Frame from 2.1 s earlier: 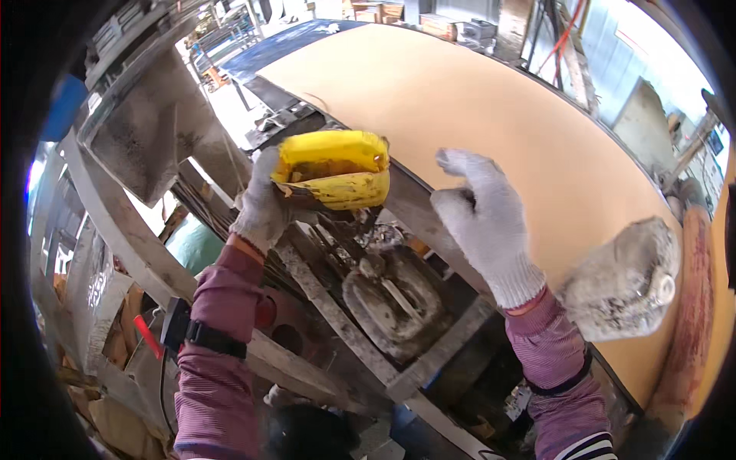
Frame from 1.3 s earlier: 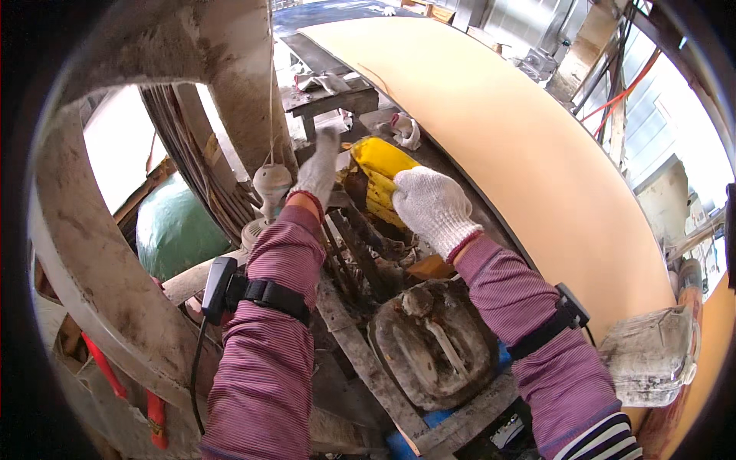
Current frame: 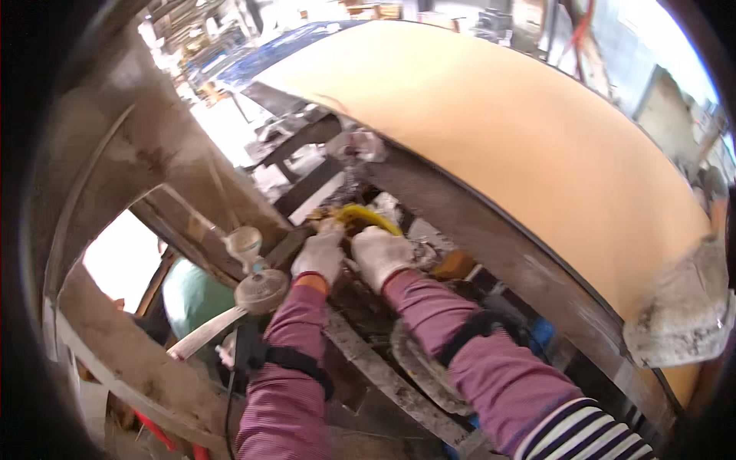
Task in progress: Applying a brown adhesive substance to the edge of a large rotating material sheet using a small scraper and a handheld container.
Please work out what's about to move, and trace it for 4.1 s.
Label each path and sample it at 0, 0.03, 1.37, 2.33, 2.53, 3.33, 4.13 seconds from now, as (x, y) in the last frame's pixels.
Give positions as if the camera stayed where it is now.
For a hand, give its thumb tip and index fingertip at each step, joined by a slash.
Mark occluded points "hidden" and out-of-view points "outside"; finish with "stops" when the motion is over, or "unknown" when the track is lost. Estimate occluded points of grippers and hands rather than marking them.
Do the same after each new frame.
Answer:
loose red-cuffed glove rag: (358, 146) (358, 146) (358, 146) (413, 131) (559, 253) (633, 353) (685, 342)
left hand: (331, 246)/(339, 226) (329, 245)/(336, 227) (233, 427)/(218, 408) (187, 391)/(170, 359) (172, 366)/(156, 335) (537, 435)/(590, 410) (487, 456)/(513, 439)
right hand: (364, 250)/(364, 246) (359, 251)/(360, 247) (479, 351)/(479, 316) (434, 107)/(413, 118) (554, 250)/(535, 232) (618, 362)/(617, 350) (669, 351)/(672, 341)

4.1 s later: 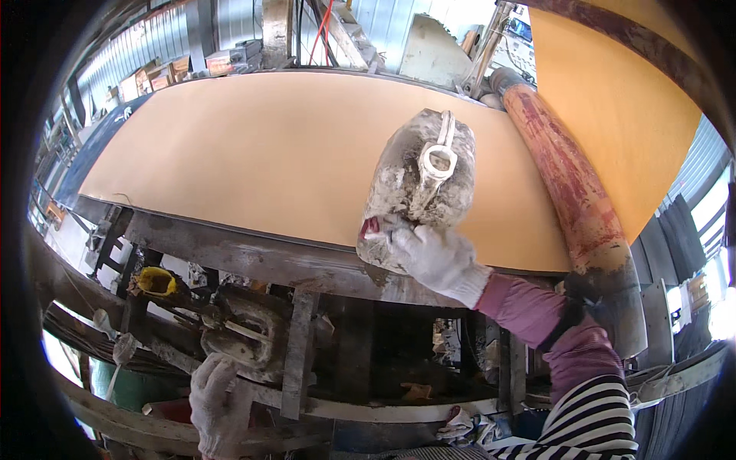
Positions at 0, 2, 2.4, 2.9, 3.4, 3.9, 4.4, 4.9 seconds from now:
dirty white plastic jerrycan: (419, 186) (352, 164) (359, 162) (359, 162) (359, 162) (359, 162) (359, 162) (330, 166)
loose red-cuffed glove rag: (384, 233) (402, 262) (381, 243) (368, 263) (331, 282) (448, 284) (507, 280) (490, 261)
left hand: (239, 389)/(230, 367) (358, 93)/(351, 96) (203, 166)/(207, 169) (208, 421)/(208, 411) (221, 426)/(219, 412) (313, 400)/(309, 380) (325, 104)/(345, 85) (272, 110)/(282, 87)
right hand: (399, 249)/(397, 239) (403, 280)/(403, 259) (370, 275)/(374, 253) (376, 284)/(373, 263) (354, 285)/(342, 274) (446, 285)/(443, 282) (508, 271)/(506, 269) (486, 261)/(479, 258)

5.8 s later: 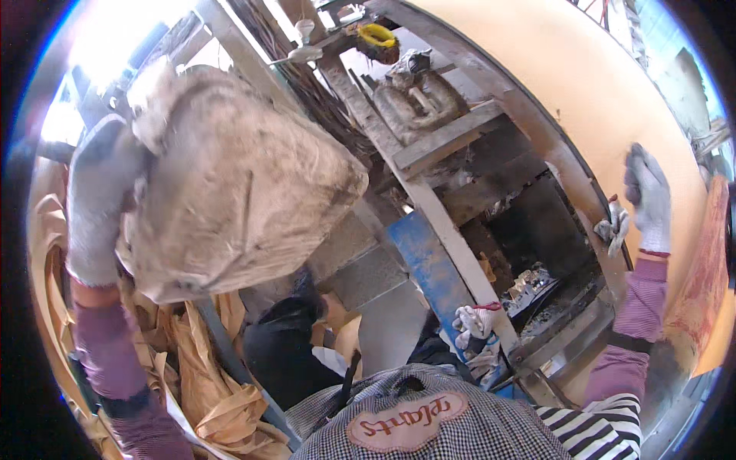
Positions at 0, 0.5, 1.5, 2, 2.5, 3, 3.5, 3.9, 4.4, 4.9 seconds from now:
dirty white plastic jerrycan: (236, 184) (302, 266) (309, 260) (306, 261) (308, 260) (305, 261) (308, 259) (304, 258) stops
red screw cap: (248, 220) (248, 220) (308, 211) (294, 231) (293, 230) (291, 228) (296, 234) (295, 230) (296, 231) (292, 227)
left hand: (137, 159)/(135, 149) (269, 252)/(268, 261) (300, 255)/(296, 258) (300, 251)/(299, 253) (302, 248)/(304, 251) (301, 250)/(299, 251) (303, 254)/(297, 255) (301, 256)/(297, 259) (295, 263)/(296, 263) (224, 242)/(226, 242)
right hand: (631, 160)/(625, 152) (409, 176)/(406, 156) (310, 209)/(296, 208) (299, 236)/(289, 228) (289, 237)/(291, 228) (290, 233)/(301, 224) (288, 234)/(297, 223) (298, 237)/(299, 226) (298, 239)/(297, 229) (270, 265)/(275, 264)

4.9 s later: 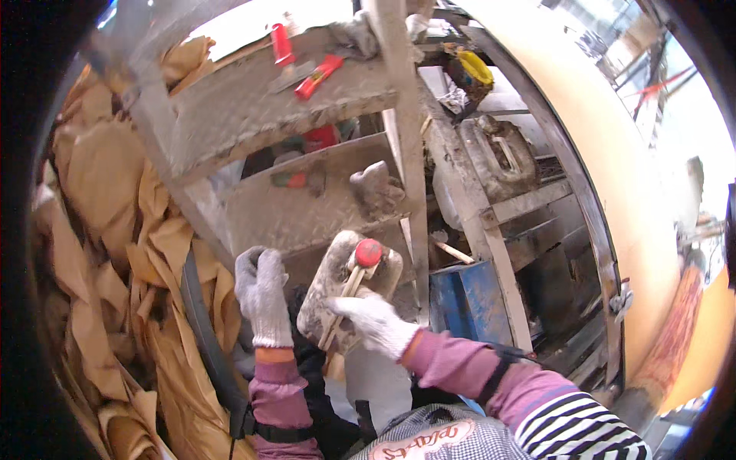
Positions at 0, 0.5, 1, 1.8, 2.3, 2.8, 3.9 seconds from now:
dirty white plastic jerrycan: (348, 290) (438, 285) (566, 270) (610, 281) (568, 293) (552, 308) (560, 301)
red screw cap: (368, 252) (451, 246) (588, 183) (682, 266) (661, 305) (590, 316) (571, 307)
loose dirty grey glove rag: (376, 190) (376, 190) (382, 189) (464, 281) (482, 262) (555, 272) (535, 301)
left hand: (269, 252)/(267, 251) (316, 191)/(311, 178) (367, 169)/(360, 146) (471, 287)/(479, 280) (484, 263)/(489, 245) (538, 289)/(553, 261) (519, 316)/(539, 300)
right hand: (337, 298)/(334, 294) (484, 306)/(476, 293) (637, 281)/(643, 245) (670, 303)/(675, 300) (634, 319)/(646, 316) (592, 335)/(607, 336) (589, 318)/(592, 312)

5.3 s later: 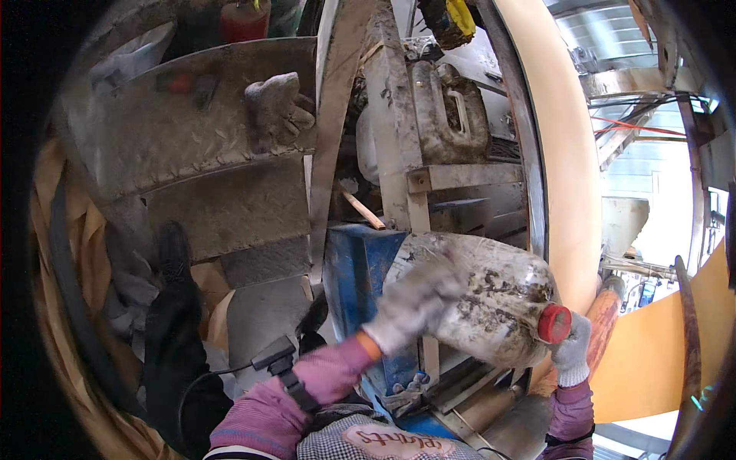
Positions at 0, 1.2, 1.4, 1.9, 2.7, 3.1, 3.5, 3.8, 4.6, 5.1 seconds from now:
dirty white plastic jerrycan: (477, 299) (516, 314) (513, 316) (487, 322) (496, 301) (523, 315) (466, 288) (447, 270) (453, 269) (455, 273)
red screw cap: (554, 324) (546, 336) (530, 334) (463, 333) (514, 264) (567, 264) (497, 262) (464, 249) stops
loose dirty grey glove rag: (443, 285) (478, 262) (513, 262) (519, 294) (378, 292) (320, 221) (218, 97) (166, 167) (417, 209) (448, 301)
left hand: (438, 288)/(449, 267) (467, 275)/(487, 254) (498, 284)/(527, 263) (491, 333)/(508, 310) (369, 302)/(381, 287) (306, 209)/(321, 189) (174, 123)/(210, 72) (145, 166)/(185, 108) (410, 204)/(418, 186) (449, 290)/(450, 286)
right hand: (545, 323)/(543, 315) (567, 358)/(574, 354) (559, 354)/(567, 351) (517, 339)/(531, 337) (556, 299)/(557, 300) (569, 312)/(571, 304) (501, 286)/(503, 292) (470, 271)/(472, 276) (471, 268)/(471, 258) (403, 391)/(422, 382)

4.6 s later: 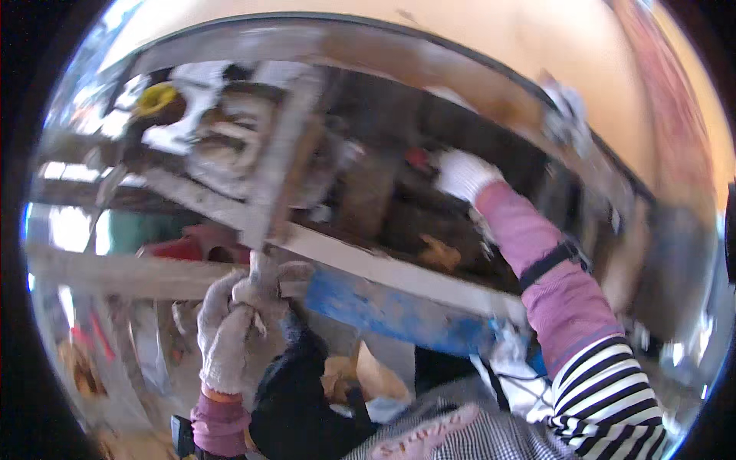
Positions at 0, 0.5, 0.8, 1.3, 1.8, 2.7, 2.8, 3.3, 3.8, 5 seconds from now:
loose red-cuffed glove rag: (566, 113) (566, 113) (566, 113) (566, 113) (558, 117) (560, 109) (557, 108) (418, 28) (388, 31) (638, 160)
loose dirty grey glove rag: (265, 287) (409, 279) (204, 131) (221, 136) stops
left hand: (243, 313)/(243, 279) (381, 283)/(388, 268) (210, 154)/(204, 137) (169, 147)/(159, 125) (220, 98)/(222, 78) (263, 109)/(265, 97) (273, 98)/(272, 87) (170, 207)/(167, 187) (173, 239)/(170, 220) (567, 78)/(571, 79)
right hand: (436, 176)/(431, 161) (490, 351)/(508, 323) (507, 336)/(528, 311) (589, 151)/(599, 137) (547, 89)/(539, 76) (560, 135)/(582, 109) (560, 129)/(569, 103) (424, 41)/(428, 32) (372, 39)/(363, 35) (644, 160)/(634, 141)

